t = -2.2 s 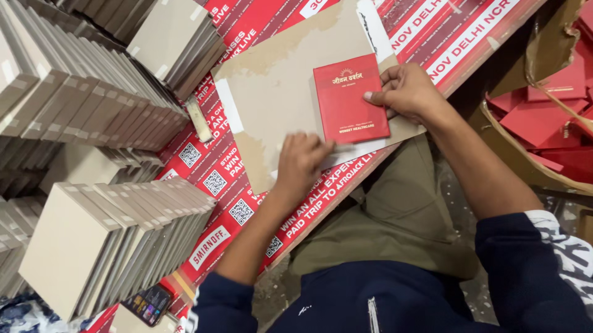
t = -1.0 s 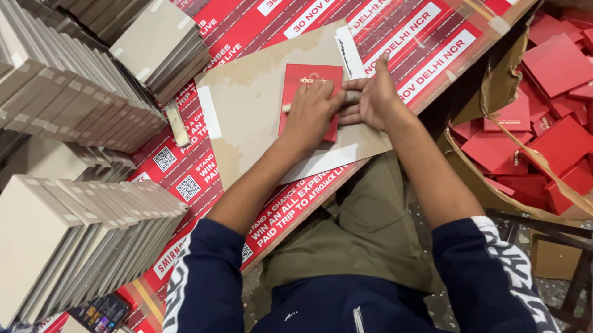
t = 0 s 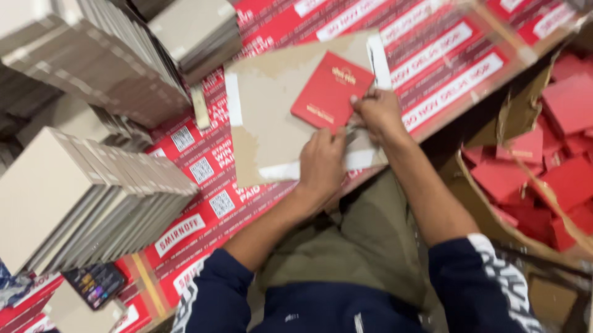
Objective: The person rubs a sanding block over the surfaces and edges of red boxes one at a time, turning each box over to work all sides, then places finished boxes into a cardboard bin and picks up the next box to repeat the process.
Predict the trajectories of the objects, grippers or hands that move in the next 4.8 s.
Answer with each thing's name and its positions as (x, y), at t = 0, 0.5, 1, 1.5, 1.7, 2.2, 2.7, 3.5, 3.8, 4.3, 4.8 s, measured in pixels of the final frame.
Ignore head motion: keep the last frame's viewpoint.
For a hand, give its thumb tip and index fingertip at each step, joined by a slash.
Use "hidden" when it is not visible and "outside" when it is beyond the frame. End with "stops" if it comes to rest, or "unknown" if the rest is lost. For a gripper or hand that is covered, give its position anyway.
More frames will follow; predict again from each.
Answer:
red box with gold lettering: (333, 92) (339, 90) (327, 97) (325, 100) (328, 117) (330, 129) (330, 122) (319, 121) (318, 122) (320, 122) (323, 131)
flat grey sanding block: (343, 135) (326, 100) (287, 76) (326, 147) (312, 103) (298, 123) (310, 99) (356, 98) (344, 104) (305, 181) (345, 99)
left hand: (331, 146)/(339, 122) (317, 124)/(331, 97) (280, 87)/(286, 71) (319, 157)/(325, 139) (298, 112)/(310, 100) (305, 137)/(313, 129) (300, 121)/(306, 104) (353, 106)/(355, 97) (356, 118)/(368, 109) (305, 186)/(312, 176) (334, 104)/(354, 102)
right hand: (351, 96)/(354, 97) (357, 91)/(360, 86) (331, 149)/(333, 126) (337, 150)/(333, 130) (344, 167)/(337, 145) (350, 175)/(345, 154) (340, 175)/(339, 150) (342, 174)/(342, 150) (344, 179)/(342, 147) (344, 183)/(336, 145) (343, 182)/(336, 144)

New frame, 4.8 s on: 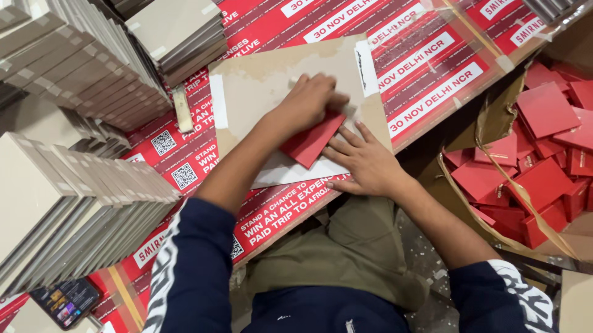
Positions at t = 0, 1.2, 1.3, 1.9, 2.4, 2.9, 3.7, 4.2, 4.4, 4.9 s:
red box with gold lettering: (310, 132) (330, 103) (327, 105) (330, 121) (318, 123) (314, 128) (307, 105) (289, 108) (282, 107) (296, 123)
flat grey sanding block: (332, 100) (291, 52) (279, 45) (288, 100) (334, 135) (284, 67) (315, 123) (253, 56) (305, 109) (289, 110)
left hand: (321, 105)/(341, 103) (288, 59)/(296, 43) (276, 53)/(280, 26) (307, 96)/(311, 103) (347, 151)/(340, 131) (284, 74)/(295, 61) (334, 129)/(333, 123) (252, 61)/(256, 45) (283, 115)/(297, 87) (300, 116)/(304, 115)
right hand: (331, 184)/(324, 146) (335, 131)/(344, 134) (333, 131)/(342, 134) (320, 138)/(328, 128) (317, 164)/(319, 155) (317, 154)/(320, 131) (318, 179)/(325, 125) (300, 133)/(302, 108) (298, 135)/(299, 112) (315, 158)/(312, 122)

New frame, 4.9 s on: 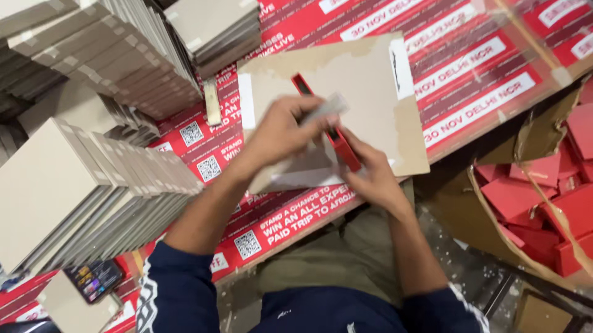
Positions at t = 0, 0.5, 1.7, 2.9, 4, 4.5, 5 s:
red box with gold lettering: (326, 125) (334, 134) (337, 147) (335, 167) outside hidden hidden
flat grey sanding block: (321, 112) (288, 74) (319, 90) (312, 128) (299, 199) stops
left hand: (332, 120)/(336, 118) (302, 75)/(296, 65) (314, 103)/(318, 76) (322, 138)/(332, 125) (292, 204)/(302, 195) (292, 206)/(303, 193) (305, 204)/(312, 190)
right hand: (342, 162)/(341, 125) (345, 163)/(351, 143) (340, 166)/(338, 138) (364, 145)/(375, 133) outside (458, 172)/(463, 169) (391, 115)/(400, 110)

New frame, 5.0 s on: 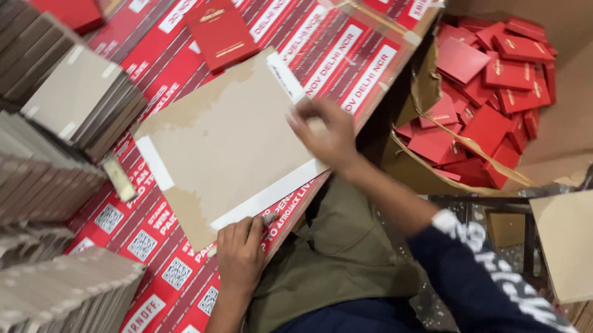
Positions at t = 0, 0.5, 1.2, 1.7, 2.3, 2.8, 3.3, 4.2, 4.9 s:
red box with gold lettering: (221, 33) (220, 30) (270, 109) (276, 121) (272, 125) (268, 128) (275, 126) (279, 124) (250, 133)
flat grey sanding block: (246, 231) (250, 228) (247, 225) (220, 113) (233, 122) (236, 129) (224, 125) (236, 109) (224, 127)
taped cardboard sheet: (236, 148) (236, 148) (236, 148) (236, 148) (236, 148) (236, 148) (236, 148) (236, 148) (236, 135)
left hand: (257, 233)/(258, 216) (262, 232)/(262, 213) (260, 228)/(260, 211) (230, 112)/(232, 102) (248, 120)/(246, 111) (236, 133)/(238, 128) (222, 136)/(228, 124) (245, 116)/(251, 105) (223, 141)/(222, 129)
right hand: (294, 121)/(299, 113) (231, 50)/(248, 25) (298, 104)/(299, 91) (303, 128)/(305, 123) (300, 135)/(300, 131) (295, 139)/(298, 134) (280, 107)/(281, 102) (286, 100)/(285, 97) (280, 188)/(273, 154)

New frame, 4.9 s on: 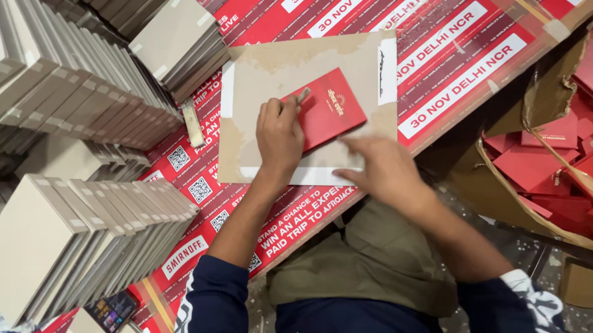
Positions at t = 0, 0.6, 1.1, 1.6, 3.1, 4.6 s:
red box with gold lettering: (323, 110) (313, 100) (325, 104) (315, 104) (347, 108) (333, 92)
flat grey sanding block: (298, 98) (288, 170) (293, 101) (280, 166) (302, 78) (353, 155)
left hand: (294, 112)/(296, 99) (299, 168)/(308, 156) (309, 98)/(314, 90) (279, 171)/(277, 159) (299, 86)/(307, 77) (346, 165)/(345, 148)
right hand: (338, 174)/(340, 137) (322, 140)/(331, 68) (323, 153)/(347, 102) (307, 145)/(328, 92) (360, 102)/(367, 96) (351, 98)/(351, 93)

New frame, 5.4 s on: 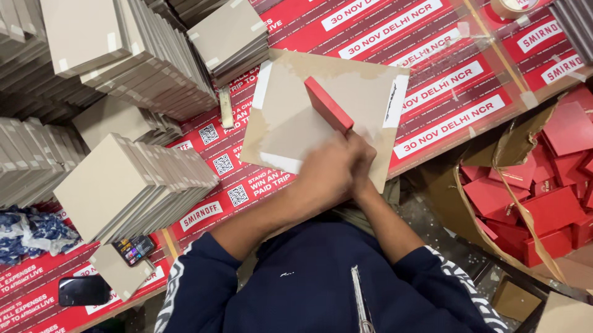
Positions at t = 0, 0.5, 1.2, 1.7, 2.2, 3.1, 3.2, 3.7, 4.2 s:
red box with gold lettering: (329, 106) (327, 109) (315, 106) (312, 108) (333, 133) (327, 141) (329, 144) (337, 143) (343, 151)
flat grey sanding block: (302, 109) (267, 73) (299, 87) (311, 107) (301, 115) (346, 153) (298, 116) (276, 98) (357, 165)
left hand: (351, 162)/(368, 134) (273, 77)/(274, 56) (295, 105)/(300, 77) (312, 134)/(316, 101) (314, 119)/(310, 98) (337, 156)/(348, 135) (295, 135)/(303, 105) (283, 108)/(284, 93) (354, 169)/(361, 147)
right hand: (342, 136)/(345, 127) (338, 134)/(340, 135) (323, 121)/(325, 113) (322, 130)/(326, 122) (338, 157)/(347, 149) (340, 156)/(339, 143) (332, 155)/(338, 144) (340, 156)/(349, 144) (355, 184)/(354, 157)

